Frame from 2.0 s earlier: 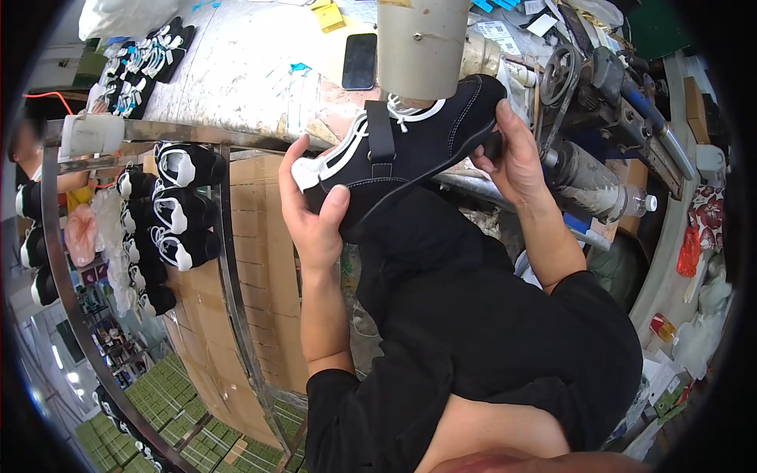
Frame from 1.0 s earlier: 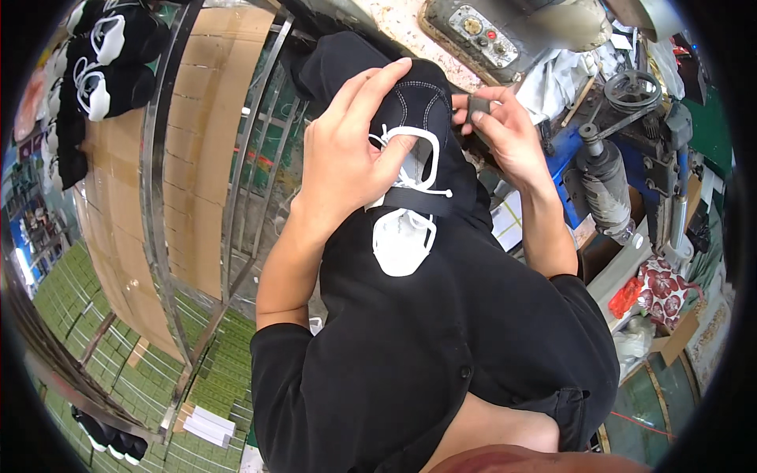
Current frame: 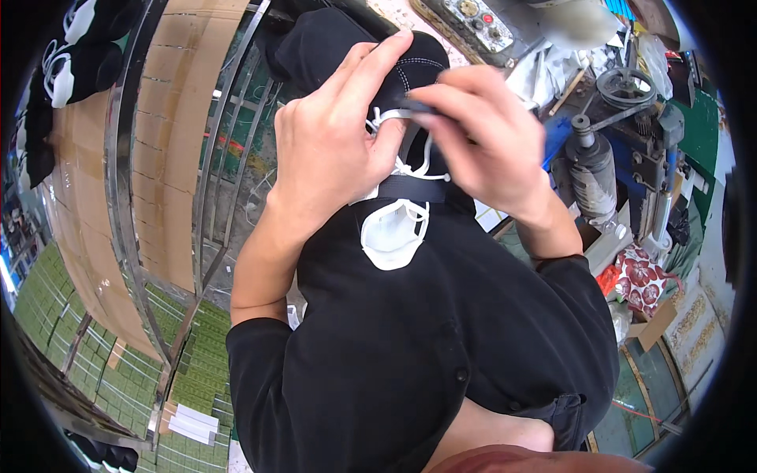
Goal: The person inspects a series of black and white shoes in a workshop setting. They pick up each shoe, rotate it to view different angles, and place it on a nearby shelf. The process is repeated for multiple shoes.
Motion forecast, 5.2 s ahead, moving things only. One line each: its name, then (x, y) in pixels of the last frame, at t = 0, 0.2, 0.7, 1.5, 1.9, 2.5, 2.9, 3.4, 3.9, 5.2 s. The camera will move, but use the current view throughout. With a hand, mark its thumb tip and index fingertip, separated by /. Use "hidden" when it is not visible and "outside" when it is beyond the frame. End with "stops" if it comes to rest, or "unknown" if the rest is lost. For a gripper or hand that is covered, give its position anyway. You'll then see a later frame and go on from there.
black shoe with white trim and laces: (406, 160) (400, 157) (395, 161) (387, 161) (383, 161) (437, 143) (457, 111) (563, 93) (578, 67) (585, 80)
small dark gray rubber block: (415, 105) (441, 104) (404, 111) (398, 107) (373, 104) (532, 77) (593, 78) (645, 156) (655, 138) (663, 164)
left hand: (392, 113)/(405, 41) (387, 114)/(395, 44) (377, 119)/(390, 52) (363, 110)/(381, 43) (362, 114)/(367, 49) (407, 190)/(366, 74) (401, 185)/(335, 54) (510, 149)/outside outside outside
right hand: (440, 117)/(436, 94) (450, 117)/(443, 96) (422, 120)/(415, 102) (415, 118)/(402, 101) (402, 114)/(388, 98) (530, 31)/(505, 35) (602, 85)/(567, 63) (653, 163)/(641, 144) (662, 146)/(655, 128) (671, 168)/(660, 145)

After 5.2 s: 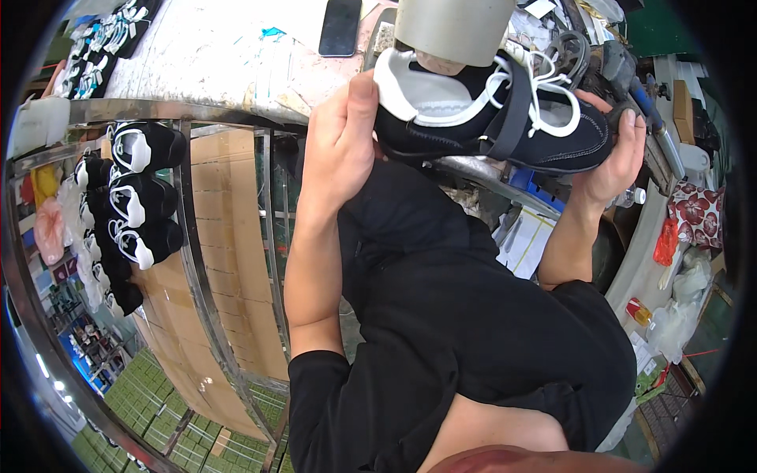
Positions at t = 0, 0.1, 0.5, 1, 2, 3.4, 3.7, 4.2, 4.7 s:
black shoe with white trim and laces: (487, 115) (490, 110) (466, 117) (374, 224) (387, 250) (162, 330) (157, 335) (136, 316) (136, 326)
small dark gray rubber block: (622, 116) (624, 113) (593, 104) (453, 247) (394, 240) (378, 185) (379, 179) (377, 178) (383, 165)
left hand: (362, 74)/(394, 80) (369, 64)/(400, 86) (332, 73)/(371, 95) (358, 211)/(362, 210) (383, 259)/(383, 256) (198, 332)/(182, 333) (173, 333)/(161, 338) (145, 325)/(132, 332) outside
right hand: (631, 114)/(611, 98) (634, 112)/(615, 95) (599, 104)/(583, 94) (444, 242)/(454, 233) (402, 230)/(385, 228) (378, 188)/(376, 182) (378, 182)/(377, 175) (372, 182)/(372, 176) (379, 170)/(377, 162)

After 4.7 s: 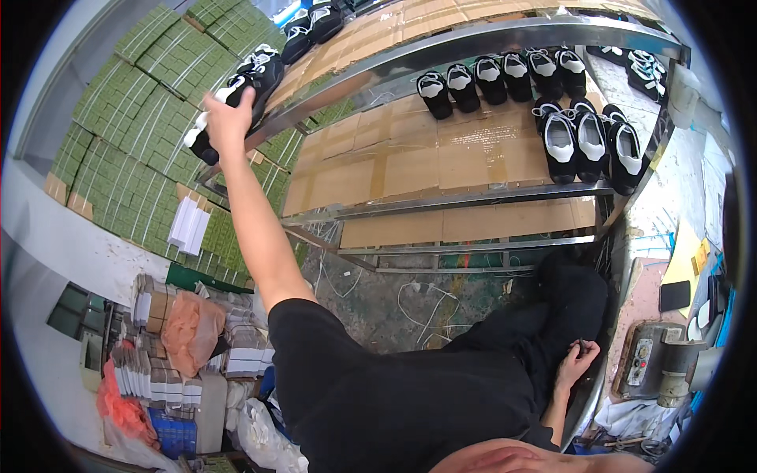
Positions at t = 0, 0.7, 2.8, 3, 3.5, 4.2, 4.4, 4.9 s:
black shoe with white trim and laces: (207, 141) (574, 256) (626, 377) (632, 383) (629, 406) (629, 415) (633, 412) (629, 406)
left hand: (246, 92)/(206, 94) (521, 265)/(522, 244) (608, 350)/(644, 321) (620, 353)/(657, 320) (631, 370)/(664, 340) (631, 387)/(664, 336) (645, 385)/(672, 336) (635, 365)/(659, 325)
right hand: (578, 344)/(584, 341) (620, 344)/(623, 323) (645, 438)/(655, 417) (645, 451)/(656, 431) outside/(640, 463) unknown

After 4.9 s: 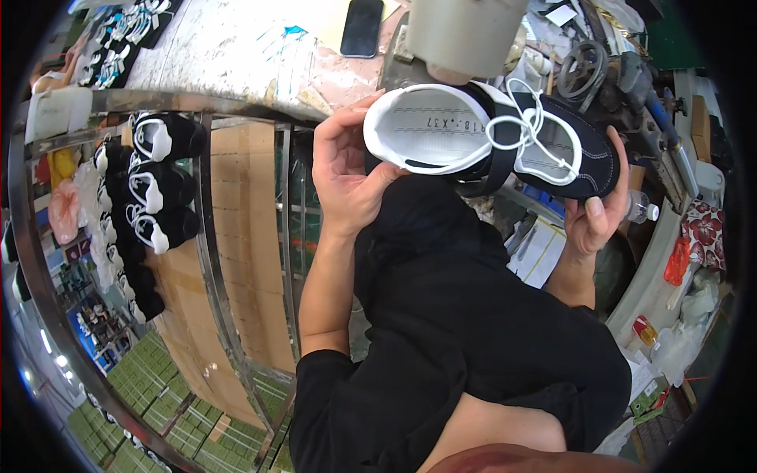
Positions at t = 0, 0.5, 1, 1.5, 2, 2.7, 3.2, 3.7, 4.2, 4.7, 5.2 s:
black shoe with white trim and laces: (491, 140) (449, 166) (404, 231) (389, 234) (406, 210) (385, 176) (389, 250) (401, 271) (400, 265) (202, 282) (198, 324)
small dark gray rubber block: hidden hidden hidden (426, 164) (470, 248) (486, 227) (453, 231) (383, 232) (382, 164) (421, 188) (411, 177)
left hand: (412, 165)/(359, 111) (379, 225)/(312, 176) (388, 217)/(353, 163) (370, 206)/(341, 163) (388, 146)/(370, 79) (368, 86)/(357, 34) (384, 215)/(341, 156) (376, 228)/(352, 180) (380, 233)/(369, 179) (176, 292)/(159, 285) (175, 341)/(183, 336)
right hand: (595, 194)/(606, 128) (541, 169)/(540, 113) (404, 160)/(390, 150) (424, 168)/(413, 157) (455, 280)/(442, 214) (469, 251)/(458, 199) (455, 236)/(449, 217) (398, 228)/(390, 218) (403, 182)/(400, 171) (421, 190)/(423, 186) (411, 181)/(414, 175)

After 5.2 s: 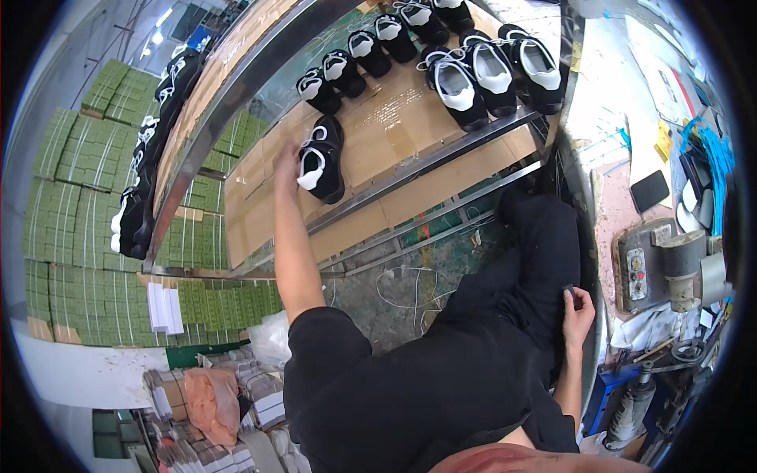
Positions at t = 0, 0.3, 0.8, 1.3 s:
black shoe with white trim and laces: (322, 160) (311, 160) (290, 117) (281, 123)
small dark gray rubber block: (569, 290) (558, 277) (554, 270) (555, 259)
left hand: (293, 142)/(298, 148) (326, 196)/(305, 189) (299, 119)/(278, 118) (132, 216)/(107, 232)
right hand: (568, 292)/(571, 291) (558, 278)/(561, 278) (553, 271)/(557, 270) (558, 256)/(558, 252)

